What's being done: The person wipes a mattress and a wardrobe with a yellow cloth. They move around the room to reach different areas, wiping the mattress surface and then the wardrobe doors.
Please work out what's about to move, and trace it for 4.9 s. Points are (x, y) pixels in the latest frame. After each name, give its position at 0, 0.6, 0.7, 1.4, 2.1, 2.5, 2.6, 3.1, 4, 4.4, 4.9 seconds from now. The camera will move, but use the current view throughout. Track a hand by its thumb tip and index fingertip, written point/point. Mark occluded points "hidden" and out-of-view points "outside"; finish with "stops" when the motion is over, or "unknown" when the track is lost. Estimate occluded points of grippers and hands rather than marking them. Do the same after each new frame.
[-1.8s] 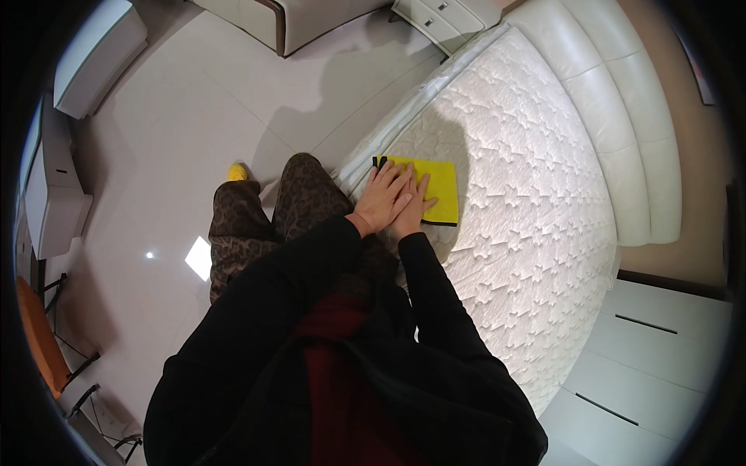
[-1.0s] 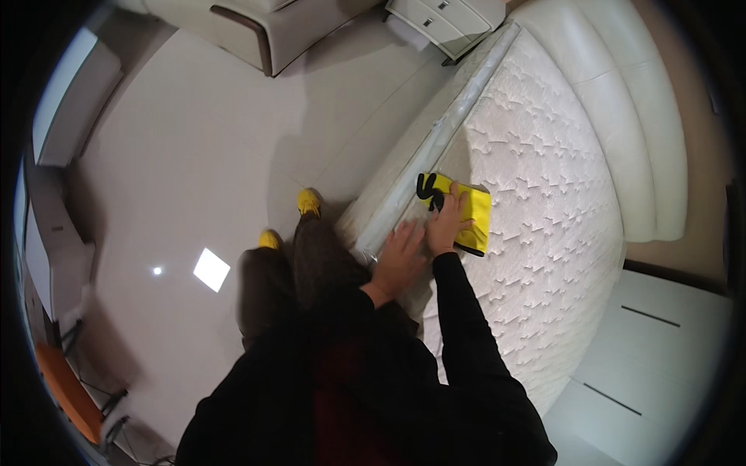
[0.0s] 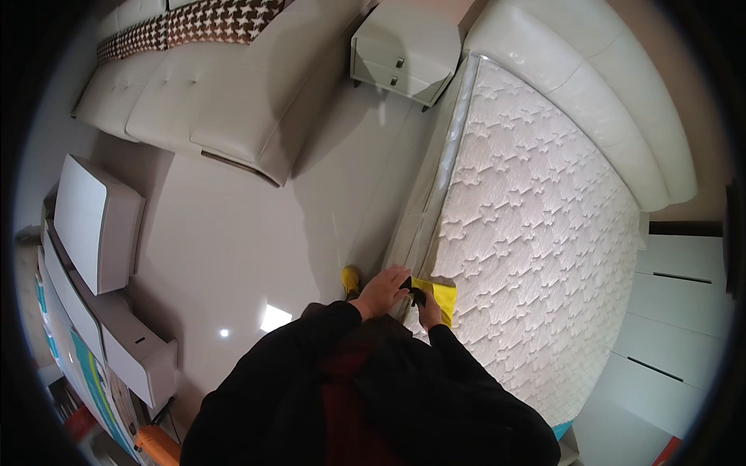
yellow cloth with black trim: (434, 298) (477, 235) (484, 222) (510, 155) (551, 144) (508, 137) (508, 130) (501, 131) (497, 99) (504, 110) (531, 175)
left hand: (406, 292)/(410, 271) (433, 229)/(440, 213) (441, 204)/(447, 191) (450, 118)/(450, 111) (478, 113)/(477, 105) (487, 129)/(486, 116) (492, 138)/(494, 124) (491, 152)/(497, 136) (486, 112)/(490, 97) (492, 124)/(497, 111) (515, 189)/(524, 179)
right hand: (415, 301)/(421, 288) (487, 226)/(487, 228) (497, 212)/(497, 215) (524, 146)/(525, 151) (559, 134)/(564, 141) (487, 147)/(495, 136) (492, 147)/(496, 135) (494, 153)/(496, 139) (500, 112)/(495, 97) (508, 124)/(503, 111) (529, 194)/(531, 177)

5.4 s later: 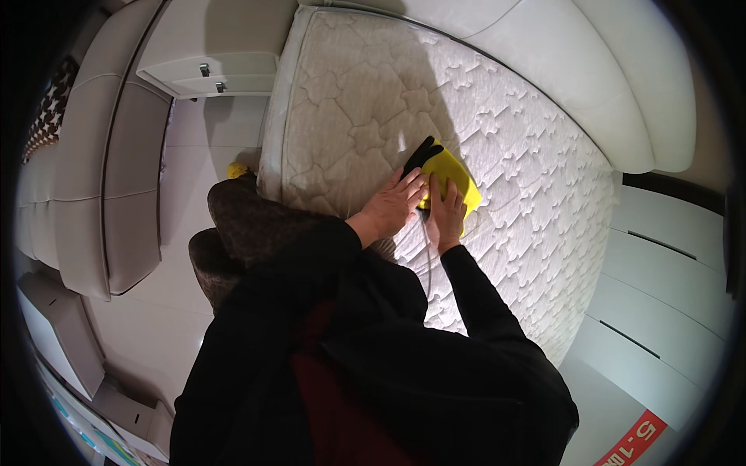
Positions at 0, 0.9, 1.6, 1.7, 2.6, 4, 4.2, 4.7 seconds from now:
yellow cloth with black trim: (442, 178) (527, 219) (502, 139) (481, 123) (517, 249) (448, 200) stops
left hand: (413, 214)/(426, 187) (401, 215)/(415, 188) (396, 213)/(411, 188) stops
right hand: (431, 202)/(435, 176) (520, 223)/(529, 217) (485, 143)/(498, 134) (470, 131)/(482, 111) (505, 253)/(516, 246) (431, 218)/(451, 191) (435, 216)/(449, 188) (433, 214)/(448, 185)

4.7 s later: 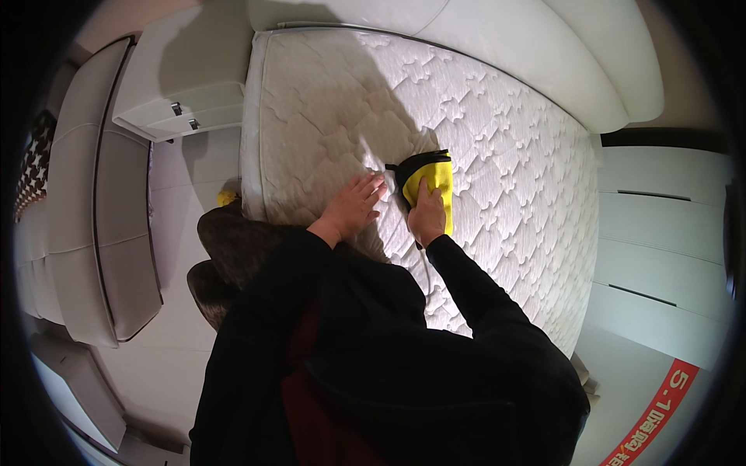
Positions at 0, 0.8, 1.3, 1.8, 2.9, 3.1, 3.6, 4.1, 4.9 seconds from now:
yellow cloth with black trim: (427, 189) (435, 191) (414, 191) (339, 171) (321, 127) (354, 175) (325, 235) (310, 162) (350, 178)
left hand: (376, 212)/(385, 187) (364, 206)/(372, 185) (290, 201)/(301, 184) (277, 162)/(292, 151) (289, 107)/(309, 92) (283, 123)/(311, 110) (287, 167)/(314, 160) (324, 148)/(326, 155) (348, 162)/(382, 156)
right hand: (416, 208)/(426, 178) (419, 207)/(436, 172) (395, 199)/(421, 176) (319, 182)/(351, 158) (300, 136)/(330, 119) (321, 195)/(358, 177) (304, 228)/(333, 231) (310, 185)/(336, 198) (330, 216)/(361, 228)

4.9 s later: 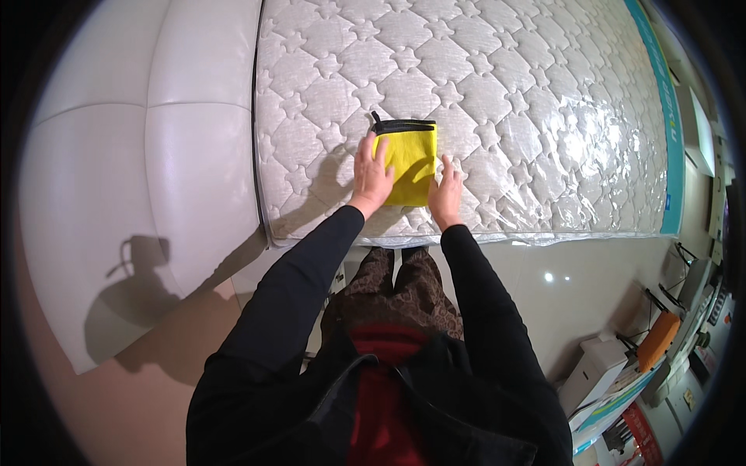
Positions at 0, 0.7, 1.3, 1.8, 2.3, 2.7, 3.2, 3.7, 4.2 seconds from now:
yellow cloth with black trim: (403, 163) (399, 164) (402, 155) (404, 154) (407, 147) (408, 146) (427, 178) (414, 182) (356, 186)
left hand: (390, 165)/(384, 137) (385, 138)/(389, 128) (390, 117)/(396, 111) (431, 166)/(435, 136) (434, 157)/(442, 128) (436, 154)/(442, 124) (453, 182)/(457, 155) (443, 187)/(449, 171) (374, 185)/(377, 164)
right hand: (433, 180)/(446, 156) (428, 152)/(435, 148) (435, 137)/(439, 141) (439, 148)/(448, 143) (429, 187)/(440, 172) (428, 175)/(439, 166) (459, 204)/(462, 191) (447, 203)/(449, 189) (391, 199)/(387, 183)

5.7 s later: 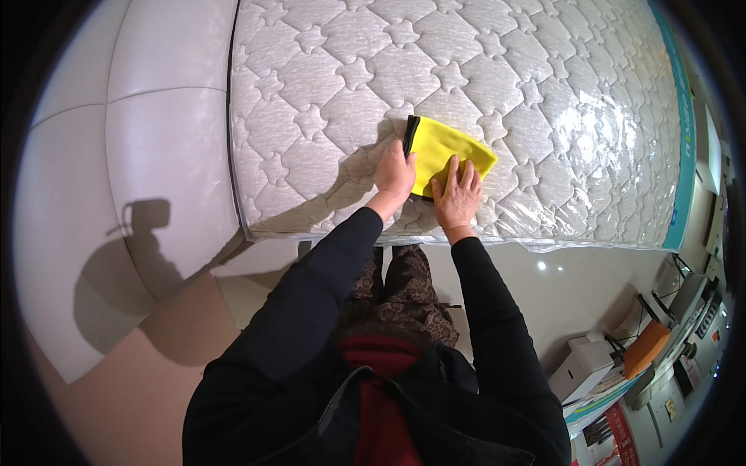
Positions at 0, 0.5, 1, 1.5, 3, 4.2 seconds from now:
yellow cloth with black trim: (445, 157) (429, 173) (366, 183) (375, 146) (296, 146) (424, 184)
left hand: (414, 155)/(402, 151) (397, 166)/(388, 162) (336, 176)/(326, 172) (344, 153)/(329, 130) (313, 181)/(308, 141) (421, 201)/(446, 190)
right hand: (433, 182)/(455, 157) (420, 208)/(431, 177) (364, 214)/(366, 184) (387, 176)/(376, 148) (319, 174)/(311, 149) (446, 212)/(441, 198)

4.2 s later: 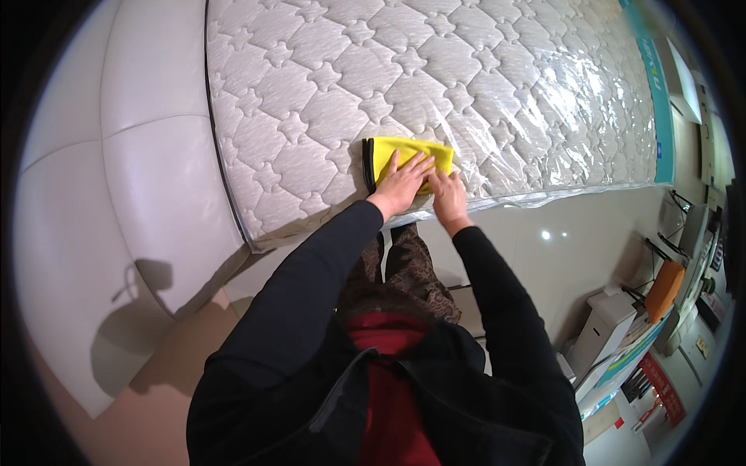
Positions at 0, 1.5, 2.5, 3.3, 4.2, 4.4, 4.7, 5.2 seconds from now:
yellow cloth with black trim: (408, 165) (370, 175) (532, 123) (591, 147) (633, 141) (632, 142) (641, 163) (642, 156)
left hand: (409, 182)/(430, 167) (381, 180)/(372, 176) (540, 130)/(528, 125) (596, 152)/(586, 149) (636, 145)/(630, 139) (635, 148)/(629, 143) (644, 164)/(638, 163) (645, 158)/(639, 157)
right hand: (435, 187)/(427, 175) (527, 269)/(527, 261) (560, 276)/(559, 270) (601, 273)/(599, 270) (629, 253)/(627, 249) (633, 255)/(631, 251) (643, 262)/(641, 259) (651, 238)/(650, 233)

